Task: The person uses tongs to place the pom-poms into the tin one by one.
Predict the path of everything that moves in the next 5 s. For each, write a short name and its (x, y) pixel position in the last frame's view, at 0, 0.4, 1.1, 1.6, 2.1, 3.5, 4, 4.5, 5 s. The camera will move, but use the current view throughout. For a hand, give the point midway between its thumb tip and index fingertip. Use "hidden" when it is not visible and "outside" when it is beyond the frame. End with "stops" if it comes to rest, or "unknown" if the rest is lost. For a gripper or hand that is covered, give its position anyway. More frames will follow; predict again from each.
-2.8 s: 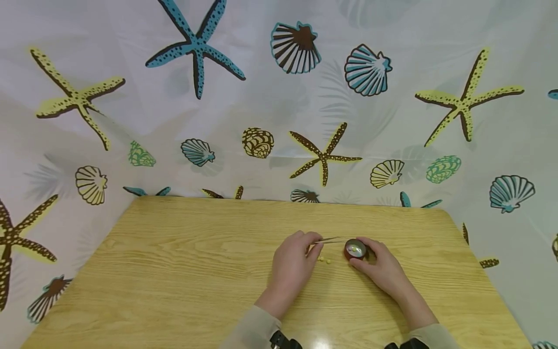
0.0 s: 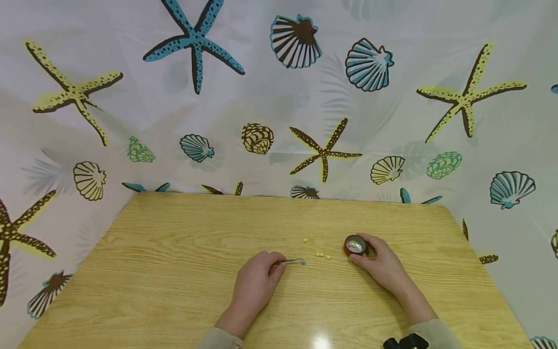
metal tweezers: (289, 261) (289, 260) (288, 255) (298, 248) (314, 240) (338, 240) (327, 240) (306, 248) (306, 253)
blue pom-pom: (303, 262) (303, 261) (302, 255) (313, 248) (329, 240) (352, 244) hidden hidden hidden
left hand: (271, 255) (271, 255) (271, 249) (281, 243) (295, 236) (317, 236) (306, 235) (288, 243) (288, 247)

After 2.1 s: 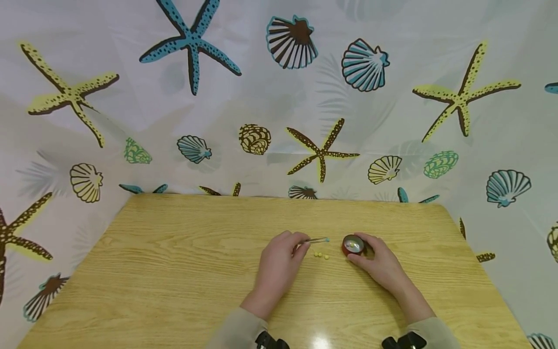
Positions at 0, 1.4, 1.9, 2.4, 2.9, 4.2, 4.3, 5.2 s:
metal tweezers: (312, 240) (336, 240) (325, 240) (304, 249) (304, 253) (301, 245) (301, 245) (308, 241)
blue pom-pom: (327, 239) (350, 244) hidden hidden hidden hidden hidden hidden
yellow pom-pom: (320, 255) (320, 255) (320, 255) (320, 255) (320, 255) (318, 243) (317, 243) (324, 239)
left hand: (293, 236) (315, 236) (304, 235) (286, 244) (286, 247) (283, 241) (283, 241) (289, 237)

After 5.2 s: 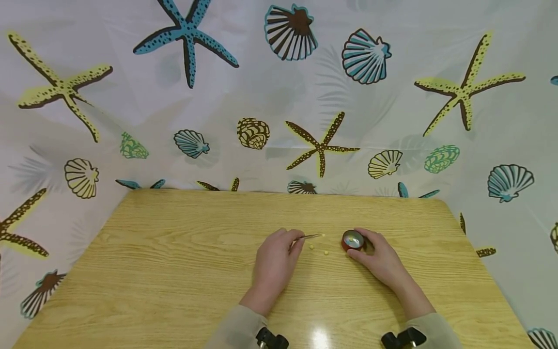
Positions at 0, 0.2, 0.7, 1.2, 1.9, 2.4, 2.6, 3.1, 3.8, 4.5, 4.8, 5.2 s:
metal tweezers: (307, 237) (314, 234) (332, 234) (335, 239) (330, 239) (318, 242) (314, 245) (312, 251) (312, 251) (313, 250) (315, 247) (324, 241)
yellow pom-pom: (323, 235) (331, 233) (347, 234) (351, 239) hidden hidden hidden hidden hidden hidden hidden hidden
yellow pom-pom: (326, 252) (326, 252) (326, 252) (326, 252) (326, 252) (326, 252) (326, 252) (326, 252) (327, 253) (329, 252) (331, 247) (339, 240)
left hand: (288, 233) (295, 230) (309, 229) (313, 234) (308, 233) (299, 237) (295, 240) (294, 244) (294, 245) (295, 244) (296, 241) (303, 235)

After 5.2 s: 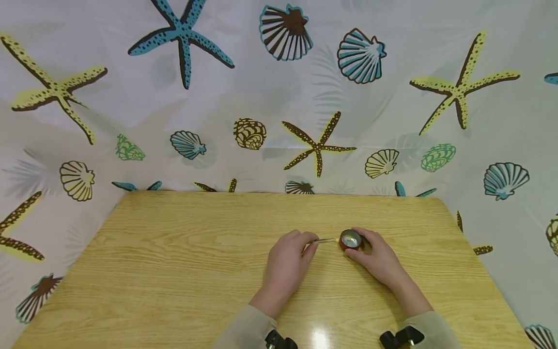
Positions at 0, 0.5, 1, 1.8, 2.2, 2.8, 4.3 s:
metal tweezers: (322, 240) (332, 235) (334, 236) (331, 238) (323, 237) (302, 239) (296, 247)
yellow pom-pom: (337, 239) (347, 235) (348, 237) hidden hidden hidden hidden
left hand: (300, 236) (310, 231) (311, 232) (308, 233) (302, 232) (284, 235) (278, 241)

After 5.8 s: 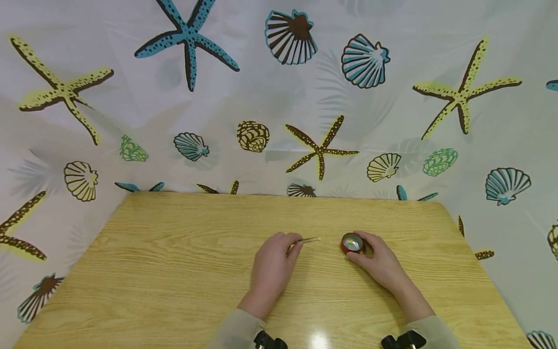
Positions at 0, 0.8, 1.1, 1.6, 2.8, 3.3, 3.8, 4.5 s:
metal tweezers: (305, 239) (326, 233) (333, 234) (336, 239) (332, 243) (320, 238) (302, 237) (289, 238)
yellow pom-pom: (319, 238) (340, 231) (346, 233) (349, 240) hidden hidden hidden hidden
left hand: (287, 236) (305, 230) (311, 231) (314, 234) (310, 238) (300, 233) (284, 233) (273, 233)

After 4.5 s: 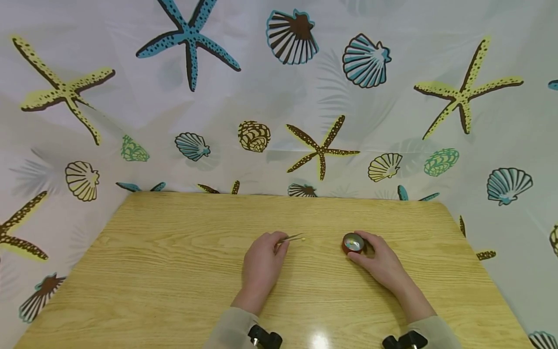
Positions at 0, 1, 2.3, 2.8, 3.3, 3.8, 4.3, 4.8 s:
metal tweezers: (290, 238) (290, 239) (293, 237) (308, 234) (326, 237) (335, 241) stops
yellow pom-pom: (303, 238) (304, 238) (307, 234) (322, 232) (341, 236) (349, 242) (351, 243) hidden
left hand: (274, 233) (274, 235) (276, 233) (289, 230) (306, 233) (314, 235) stops

